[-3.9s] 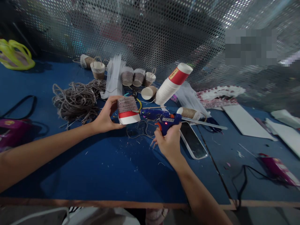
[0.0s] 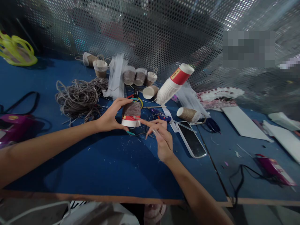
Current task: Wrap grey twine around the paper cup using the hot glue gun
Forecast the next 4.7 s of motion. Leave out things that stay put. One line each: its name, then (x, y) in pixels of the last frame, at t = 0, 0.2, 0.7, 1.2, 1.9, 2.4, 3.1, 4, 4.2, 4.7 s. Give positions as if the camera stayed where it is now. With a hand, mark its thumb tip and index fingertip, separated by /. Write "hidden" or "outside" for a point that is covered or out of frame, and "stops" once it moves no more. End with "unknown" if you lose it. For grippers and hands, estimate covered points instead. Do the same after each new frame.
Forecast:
strand of grey twine: (143, 128) (144, 127) (145, 127) (149, 126) (149, 128) stops
right hand: (155, 130)/(144, 133) (162, 132)/(145, 128) (165, 125)/(152, 134) (172, 117)/(163, 126) (168, 117)/(158, 127) (169, 118)/(163, 126) (161, 119)/(151, 120) (165, 120)/(152, 121) (163, 117)/(150, 122) (153, 123)/(135, 126)

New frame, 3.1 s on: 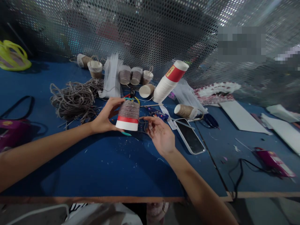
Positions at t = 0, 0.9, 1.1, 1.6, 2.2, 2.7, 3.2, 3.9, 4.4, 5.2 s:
left hand: (123, 135)/(124, 100) (123, 135)/(124, 101) (123, 135)/(124, 101) (127, 129)/(128, 103) (128, 130)/(130, 105) (128, 129)/(131, 106) (128, 129)/(131, 107) (126, 131)/(127, 103) (126, 133)/(127, 105) (124, 139)/(124, 105)
right hand: (157, 117)/(147, 118) (161, 117)/(148, 119) (159, 115)/(147, 120) (149, 121)/(132, 125) (147, 123)/(132, 119) (144, 127)/(128, 122) (143, 129)/(128, 121) (148, 127)/(132, 120) (148, 128)/(132, 125) (135, 143)/(161, 104)

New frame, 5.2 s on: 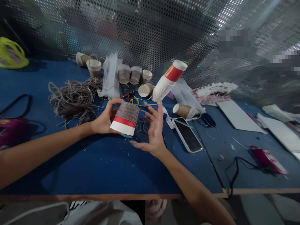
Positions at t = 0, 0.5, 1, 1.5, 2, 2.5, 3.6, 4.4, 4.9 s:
red and white paper cup partly wrapped in twine: (125, 119) (130, 122) (130, 121) (130, 121) (129, 121) (129, 121) (126, 117) (125, 114) (123, 107)
blue hot glue gun: (160, 116) (160, 116) (160, 116) (160, 116) (160, 116) (160, 116) (160, 116) (170, 109) (159, 113)
left hand: (123, 137)/(123, 104) (126, 139)/(131, 102) (125, 137)/(130, 105) (126, 136)/(130, 107) (128, 134)/(131, 108) (128, 133)/(131, 108) (128, 134)/(124, 103) (126, 130)/(120, 101) (127, 122)/(119, 94)
right hand: (134, 141)/(160, 103) (131, 134)/(152, 109) (134, 137)/(128, 127) (138, 138)/(127, 129) (145, 135)/(132, 125) (142, 134)/(129, 127) (154, 115)/(169, 118) (159, 114)/(170, 114) (149, 120)/(162, 118)

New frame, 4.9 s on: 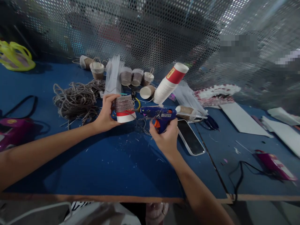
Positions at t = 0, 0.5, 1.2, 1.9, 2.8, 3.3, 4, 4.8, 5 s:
red and white paper cup partly wrapped in twine: (125, 109) (126, 109) (126, 109) (125, 109) (124, 108) (123, 108) (126, 113) (126, 116) (125, 117)
blue hot glue gun: (160, 115) (155, 116) (156, 116) (159, 115) (161, 115) (162, 114) (161, 118) (162, 121) (162, 121)
left hand: (129, 123)/(121, 96) (129, 124)/(122, 96) (130, 124)/(122, 97) (128, 122)/(121, 97) (127, 124)/(118, 97) (125, 126)/(116, 97) (128, 125)/(126, 97) (127, 126)/(129, 102) (125, 127)/(128, 102)
right hand: (150, 122)/(163, 120) (148, 124)/(160, 121) (149, 124)/(161, 122) (152, 123)/(164, 122) (154, 123)/(166, 121) (155, 122)/(166, 120) (152, 118)/(166, 119) (139, 136)/(138, 132) (144, 134)/(143, 132)

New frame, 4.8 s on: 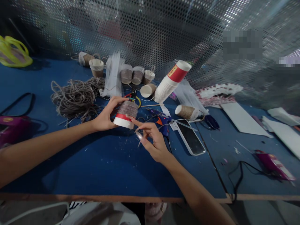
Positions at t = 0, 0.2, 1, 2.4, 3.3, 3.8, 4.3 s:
red and white paper cup partly wrapped in twine: (126, 114) (125, 116) (127, 114) (134, 122) (128, 106) (130, 110) (128, 108)
blue hot glue gun: (163, 121) (163, 121) (163, 121) (163, 121) (163, 121) (161, 119) (170, 109)
left hand: (127, 125)/(129, 100) (125, 126)/(128, 101) (124, 128)/(126, 103) (126, 140)/(134, 104) (127, 120)/(123, 96) (127, 124)/(125, 97) (126, 120)/(124, 93)
right hand: (139, 136)/(138, 132) (145, 133)/(143, 132) (148, 136)/(143, 130) (136, 137)/(146, 114) (144, 135)/(142, 129) (154, 119)/(166, 123) (160, 115)/(173, 117)

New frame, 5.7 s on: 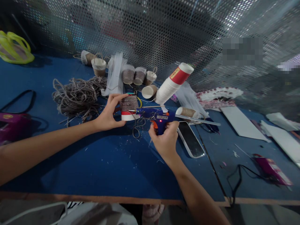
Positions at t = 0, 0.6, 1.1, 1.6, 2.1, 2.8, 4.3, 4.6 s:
blue hot glue gun: (158, 117) (160, 117) (162, 117) (164, 116) (166, 115) (167, 115) (165, 121) (165, 121)
left hand: (126, 120)/(129, 95) (126, 121)/(125, 97) (126, 122)/(124, 98) (125, 121)/(122, 98) (125, 123)/(121, 99) (124, 124)/(119, 98) (124, 125)/(131, 97) (123, 124)/(130, 98)
right hand: (151, 123)/(165, 125) (153, 124)/(166, 126) (155, 124)/(168, 126) (158, 123)/(170, 126) (159, 123)/(172, 125) (160, 123)/(174, 126) (140, 137)/(139, 134) (157, 131)/(153, 130)

